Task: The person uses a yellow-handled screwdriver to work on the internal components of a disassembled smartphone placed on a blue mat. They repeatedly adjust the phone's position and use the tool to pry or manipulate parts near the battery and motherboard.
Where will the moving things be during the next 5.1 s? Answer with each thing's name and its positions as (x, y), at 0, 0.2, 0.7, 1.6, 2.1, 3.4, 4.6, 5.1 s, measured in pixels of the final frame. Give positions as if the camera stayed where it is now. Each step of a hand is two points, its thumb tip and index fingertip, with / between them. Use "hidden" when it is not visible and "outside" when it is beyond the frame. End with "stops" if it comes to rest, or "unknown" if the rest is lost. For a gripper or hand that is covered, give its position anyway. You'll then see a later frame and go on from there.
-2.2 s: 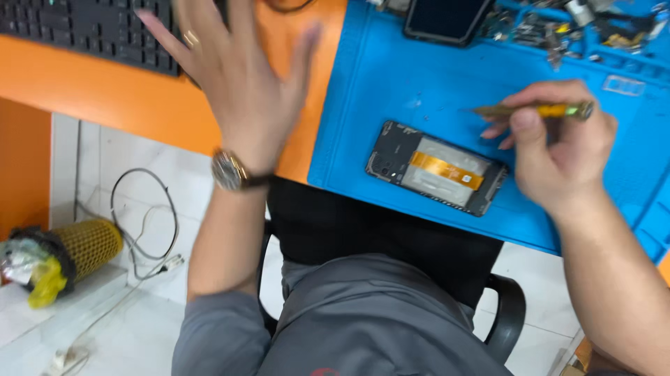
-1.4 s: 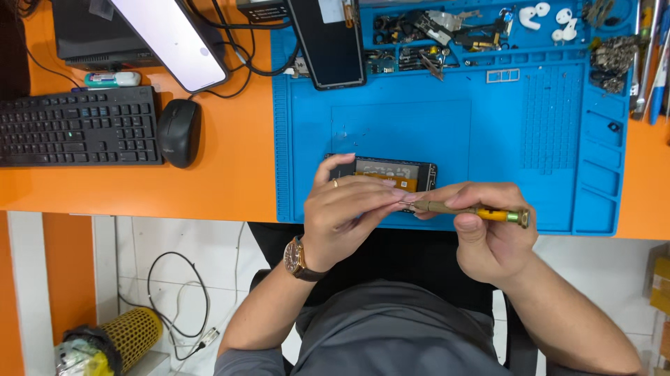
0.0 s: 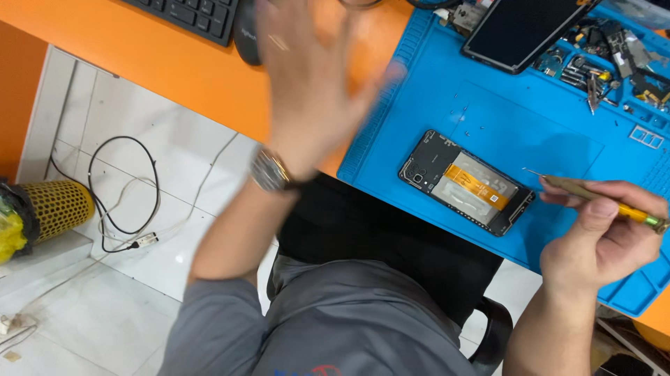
yellow-handled screwdriver: (599, 200) (598, 199) (601, 215) (553, 241) (556, 241) (551, 240) (610, 259) (582, 254)
right hand: (599, 197)/(596, 181) (599, 197)/(596, 182) (600, 213)/(594, 195) (555, 245)/(543, 225) (558, 245)/(552, 223) (551, 244)/(542, 221) (609, 252)/(600, 235) (579, 252)/(569, 238)

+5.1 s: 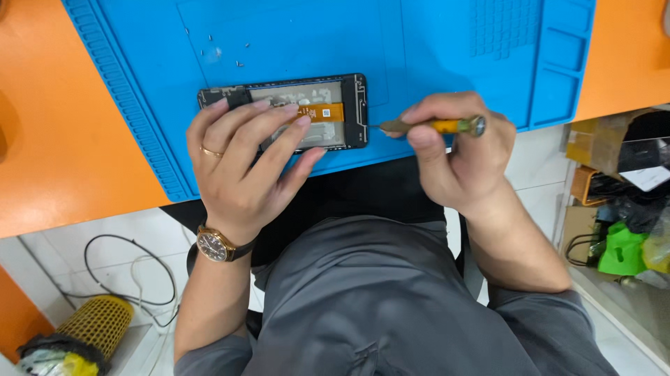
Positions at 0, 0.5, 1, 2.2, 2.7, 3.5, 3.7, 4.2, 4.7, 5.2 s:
yellow-handled screwdriver: (429, 126) (401, 147) (402, 122) (417, 112) (417, 133) (299, 17) (324, 88) (341, 118) (346, 124) (344, 129)
left hand: (323, 143)/(304, 124) (336, 154)/(308, 122) (333, 158)/(311, 128) (324, 147)/(304, 123) (328, 151)/(307, 124) (318, 157)/(279, 122) (291, 136)/(250, 102) (292, 139)/(278, 133) (299, 141)/(282, 135) (300, 144)/(285, 140)
right hand: (419, 131)/(414, 114) (383, 154)/(376, 133) (386, 144)/(433, 136) (411, 140)/(414, 100) (393, 146)/(392, 129) (271, 25)/(284, 12) (306, 99)/(317, 73) (325, 126)/(333, 107) (329, 132)/(333, 113) (322, 137)/(328, 121)

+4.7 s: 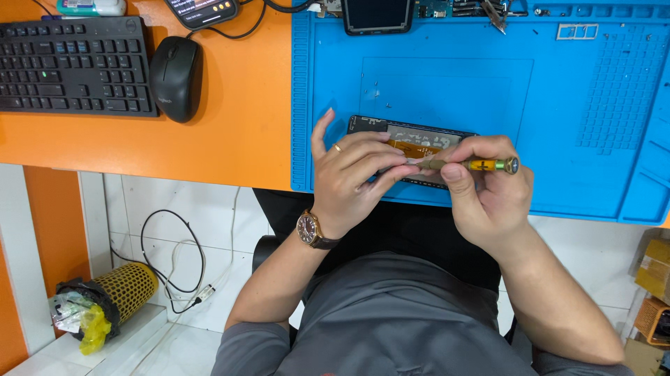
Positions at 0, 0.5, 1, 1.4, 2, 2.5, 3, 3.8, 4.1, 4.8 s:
yellow-handled screwdriver: (464, 165) (460, 169) (529, 175) (556, 189) (531, 197) (496, 190) (478, 176) (482, 163) (480, 155) (476, 129)
left hand: (416, 169)/(404, 161) (417, 171)/(406, 165) (429, 185)/(411, 158) (429, 183)/(413, 160) (418, 165)/(414, 156) (417, 161)/(415, 155) (408, 162)/(407, 161) (413, 160)/(421, 154) (409, 158)/(418, 155) (413, 164)/(421, 154)
right hand: (450, 167)/(454, 155) (440, 170)/(447, 160) (501, 173)/(518, 158) (538, 182)/(553, 174) (510, 195)/(521, 183) (464, 189)/(476, 180) (469, 194)/(519, 185) (468, 178)/(499, 156) (457, 177)/(505, 197) (452, 141)/(454, 120)

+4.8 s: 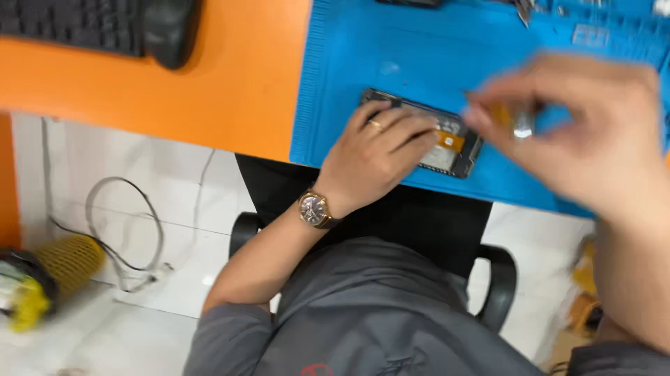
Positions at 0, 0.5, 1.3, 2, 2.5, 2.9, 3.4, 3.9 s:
yellow-handled screwdriver: (500, 113) (463, 47) (494, 139) (495, 148) (491, 149) (477, 155) (549, 177) (524, 191)
left hand: (423, 147)/(433, 137) (403, 130)/(405, 124) (421, 155)/(424, 144) (420, 155)/(426, 147) (422, 155)/(425, 147) (423, 157)/(427, 141) (421, 157)/(423, 140) (430, 166)/(424, 152)
right hand: (475, 123)/(480, 102) (437, 60)/(446, 50) (478, 141)/(484, 129) (481, 145)/(486, 136) (474, 147)/(482, 137) (459, 153)/(469, 143) (534, 170)/(538, 163) (507, 185)/(510, 181)

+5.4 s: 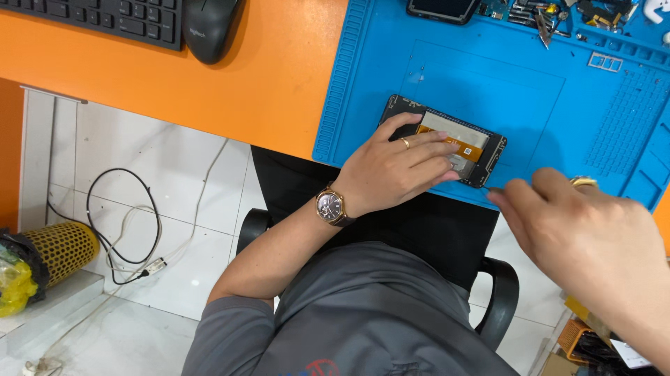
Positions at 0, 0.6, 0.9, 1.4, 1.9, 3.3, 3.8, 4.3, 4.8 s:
yellow-handled screwdriver: hidden hidden (503, 191) (548, 210) (529, 213) (511, 203) (508, 199) (588, 180) (553, 153)
left hand: (456, 174)/(446, 166) (454, 173)/(443, 167) (455, 172)/(447, 162) (460, 180)/(451, 164) (459, 179)/(454, 165) (454, 176)/(453, 166) (454, 175)/(453, 165) (472, 174)/(458, 143) (470, 171)/(453, 148)
right hand: (499, 202)/(531, 207) (494, 199)/(528, 201) (499, 200)/(529, 207) (521, 205)/(535, 199) (507, 208)/(509, 199) (495, 196)/(496, 187) (486, 193)/(494, 184) (582, 174)/(577, 166) (532, 143)/(539, 138)

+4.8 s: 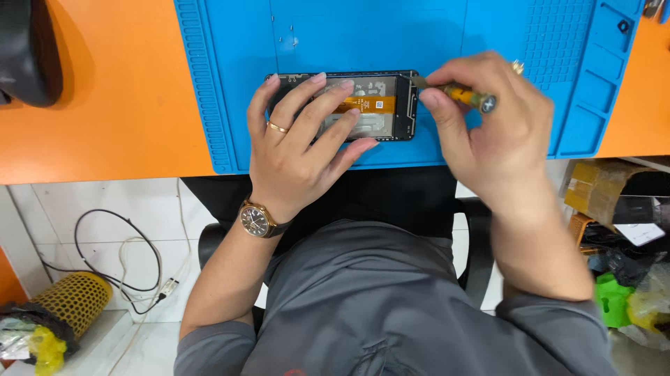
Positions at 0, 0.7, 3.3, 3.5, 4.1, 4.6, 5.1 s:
yellow-handled screwdriver: (455, 93) (437, 72) (427, 80) (447, 81) (522, 84) (549, 75) (380, 24)
disassembled smartphone with orange flex cable: (342, 107) (347, 112) (330, 118) (330, 118) (325, 113) (361, 142) (223, 135)
left hand: (380, 136)/(352, 117) (373, 144)/(352, 125) outside/(326, 333) (320, 174)/(306, 148) (358, 129)/(362, 68) (374, 138)/(370, 121) (183, 156)/(153, 143)
right hand: (428, 88)/(437, 78) (427, 76)/(400, 49) (403, 97)/(441, 83) (398, 86)/(463, 100) (523, 67)/(515, 73) (556, 92)/(547, 115) (358, 32)/(366, 11)

